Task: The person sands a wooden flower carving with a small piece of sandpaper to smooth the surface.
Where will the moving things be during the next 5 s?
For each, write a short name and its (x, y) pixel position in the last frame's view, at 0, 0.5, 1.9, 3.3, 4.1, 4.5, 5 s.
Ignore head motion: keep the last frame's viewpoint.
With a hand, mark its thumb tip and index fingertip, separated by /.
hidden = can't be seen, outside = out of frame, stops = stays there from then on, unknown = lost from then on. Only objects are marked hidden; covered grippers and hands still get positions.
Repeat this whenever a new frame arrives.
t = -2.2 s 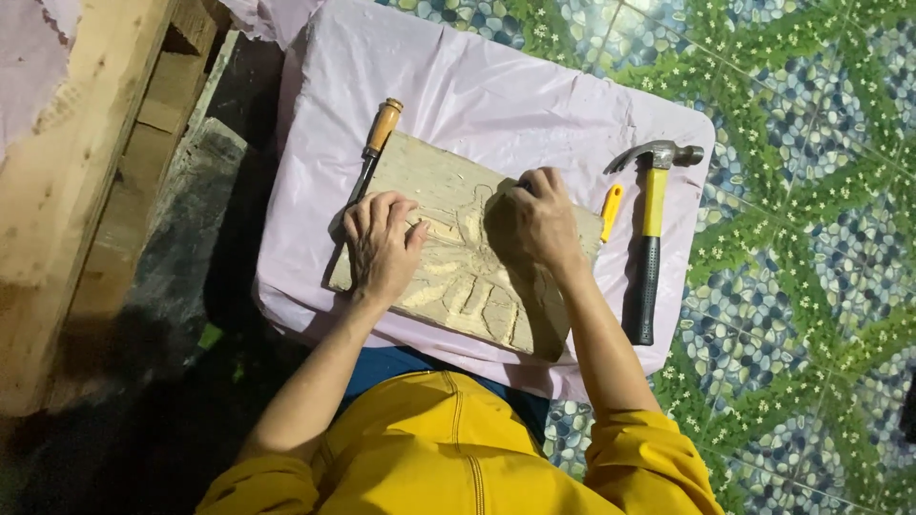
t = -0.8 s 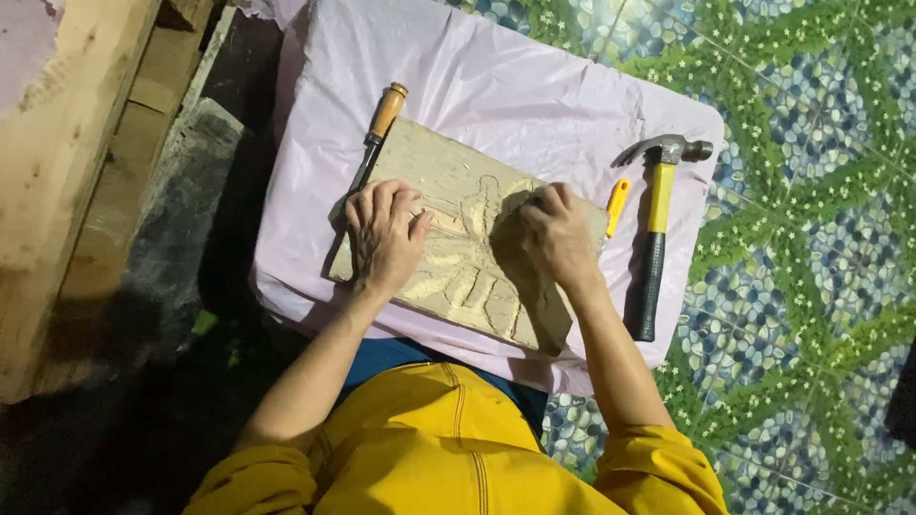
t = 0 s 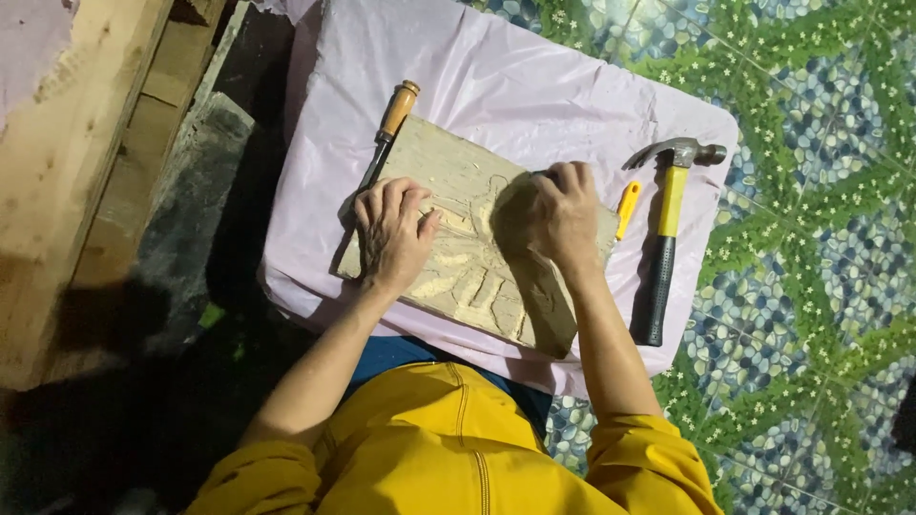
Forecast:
small blue-grey sandpaper piece: (545, 177) (500, 205) (518, 214) (546, 222) (562, 232) (590, 230) (591, 230)
right hand: (541, 190)/(532, 185) (495, 215)/(490, 223) (513, 226)/(508, 230) (539, 228)/(536, 233) (556, 238)/(549, 243) (592, 240)/(578, 240) (596, 244)/(584, 240)

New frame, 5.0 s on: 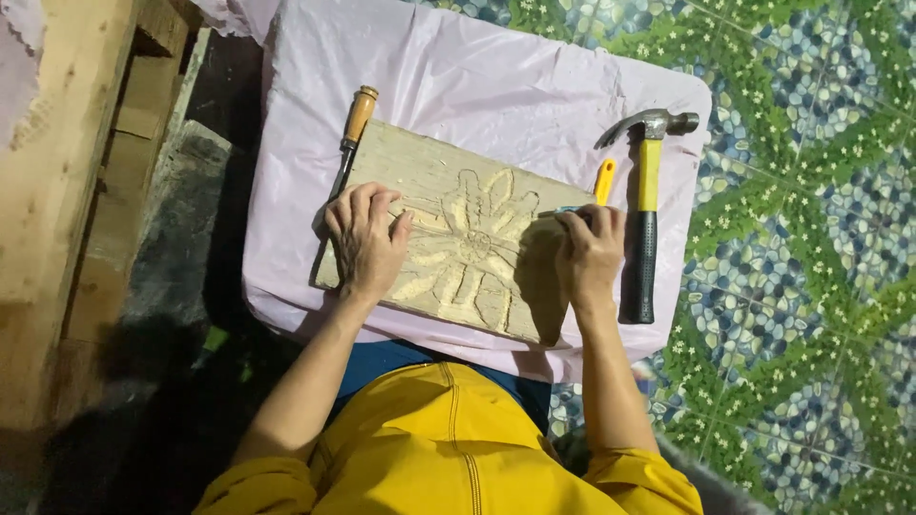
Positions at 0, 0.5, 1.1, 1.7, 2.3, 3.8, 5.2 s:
small blue-grey sandpaper piece: (565, 213) hidden hidden (537, 263) (518, 297) (567, 241) (541, 259)
left hand: (414, 212)/(399, 198) (415, 212)/(400, 199) (418, 211)/(401, 197) (418, 209)/(401, 195) (499, 303)/(508, 286) (441, 169)/(425, 148) (443, 166)/(429, 149)
right hand: (572, 226)/(560, 223) (564, 227)/(557, 227) (597, 223)/(585, 220) (538, 275)/(532, 273) (523, 308)/(521, 290) (574, 251)/(559, 228) (548, 267)/(534, 248)

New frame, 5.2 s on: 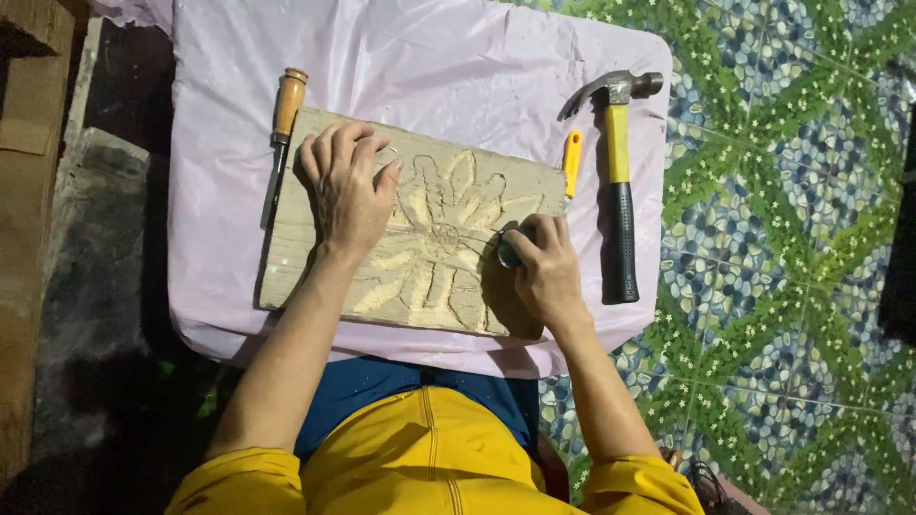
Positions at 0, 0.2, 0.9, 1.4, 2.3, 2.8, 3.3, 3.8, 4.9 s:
small blue-grey sandpaper piece: (514, 248) (540, 233) (494, 244) (508, 243) (517, 214) (509, 218) (522, 207) (539, 204) (545, 229)
right hand: (522, 255)/(505, 238) (547, 242)/(534, 226) (505, 249)/(488, 233) (526, 253)/(512, 242) (521, 225)/(515, 212) (523, 211)/(509, 215) (542, 206)/(523, 203) (562, 207)/(535, 202) (552, 239)/(540, 219)

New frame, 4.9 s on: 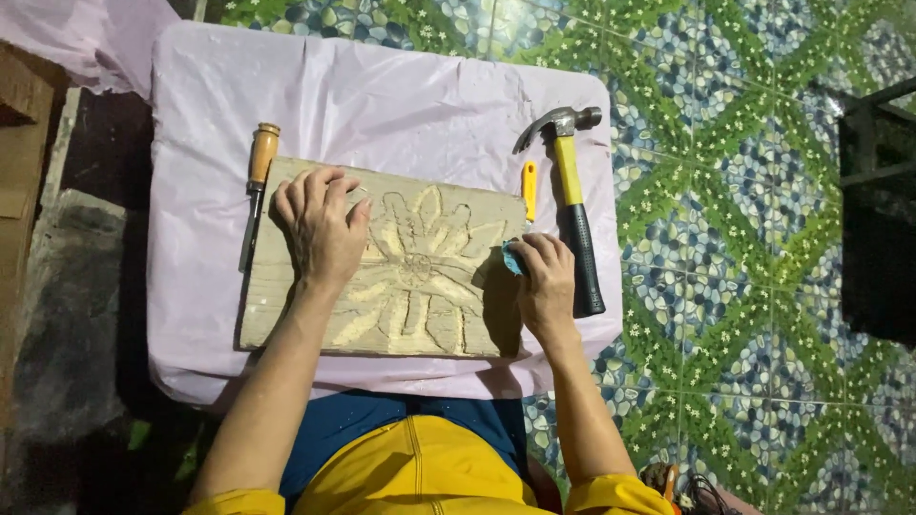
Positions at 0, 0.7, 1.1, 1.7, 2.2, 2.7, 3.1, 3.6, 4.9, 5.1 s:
small blue-grey sandpaper piece: (514, 256) (484, 293) (478, 288) (537, 286) (476, 274) (487, 254) (506, 238) (531, 281) (454, 297) (455, 298)
left hand: (371, 199)/(355, 184) (466, 296)/(466, 283) (452, 289)/(451, 280) (438, 271)/(426, 244) (395, 240)/(380, 222) stops
right hand: (522, 265)/(508, 247) (473, 303)/(476, 284) (478, 298)/(484, 284) (518, 284)/(510, 276) (491, 268)/(469, 263) (509, 254)/(483, 243) (517, 236)/(503, 225) (527, 280)/(516, 274) (461, 299)/(452, 292) (461, 303)/(453, 297)

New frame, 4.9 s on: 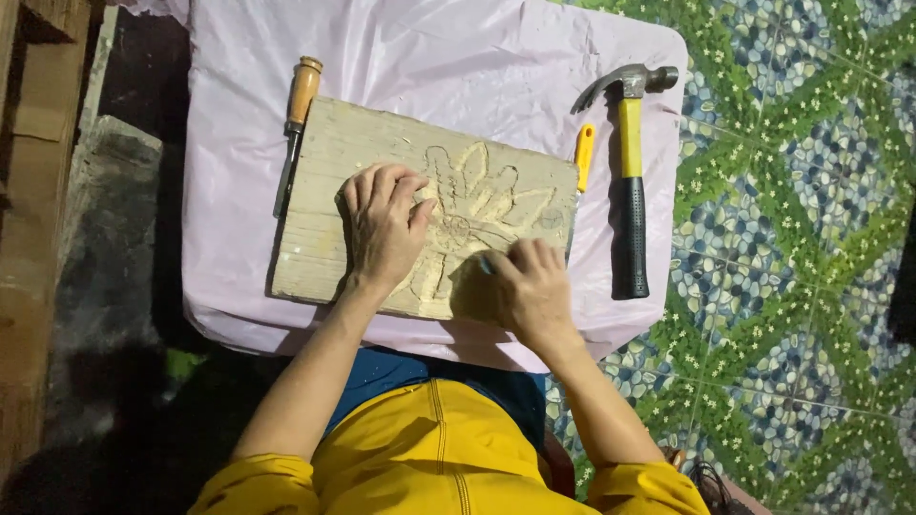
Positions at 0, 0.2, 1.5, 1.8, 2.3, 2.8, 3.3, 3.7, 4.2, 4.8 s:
small blue-grey sandpaper piece: (490, 263) (490, 265) (501, 319) (502, 322) (469, 281) (459, 307) (438, 284) (507, 285) (510, 274) (530, 282)
right hand: (496, 266)/(488, 257) (496, 270)/(489, 263) (506, 310)/(498, 307) (500, 310)/(492, 316) (468, 279)/(466, 265) (452, 300)/(452, 300) (436, 276)/(441, 270) (522, 282)/(503, 274) (522, 277)/(513, 267) (541, 289)/(528, 286)

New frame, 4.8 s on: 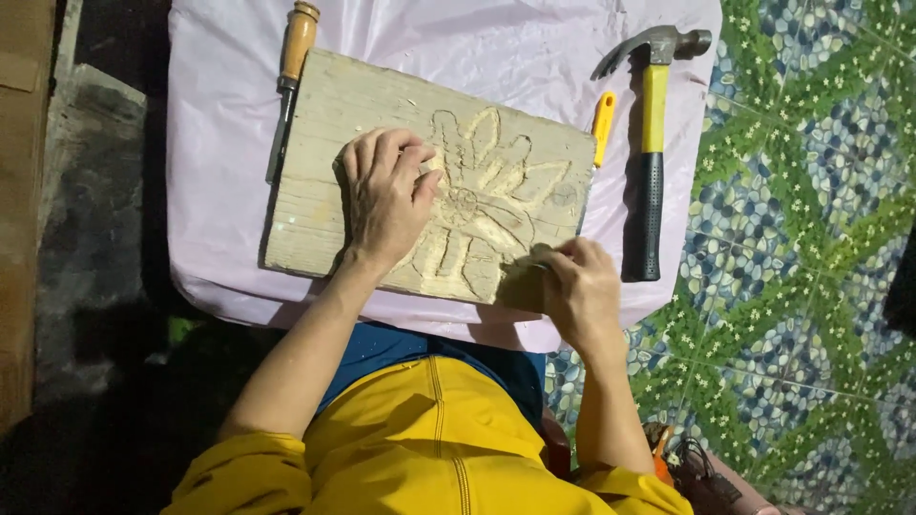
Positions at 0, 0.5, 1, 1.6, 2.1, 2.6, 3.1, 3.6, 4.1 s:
small blue-grey sandpaper piece: (537, 257) (547, 281) (529, 279) (500, 296) (459, 288) (433, 275) (454, 256) (583, 196) (552, 94)
right hand: (548, 265)/(535, 261) (552, 279)/(540, 274) (537, 272)/(524, 270) (508, 289)/(493, 289) (473, 277)/(458, 275) (437, 261)/(430, 264) (462, 249)/(460, 244) (579, 205)/(586, 193) (580, 121)/(602, 82)

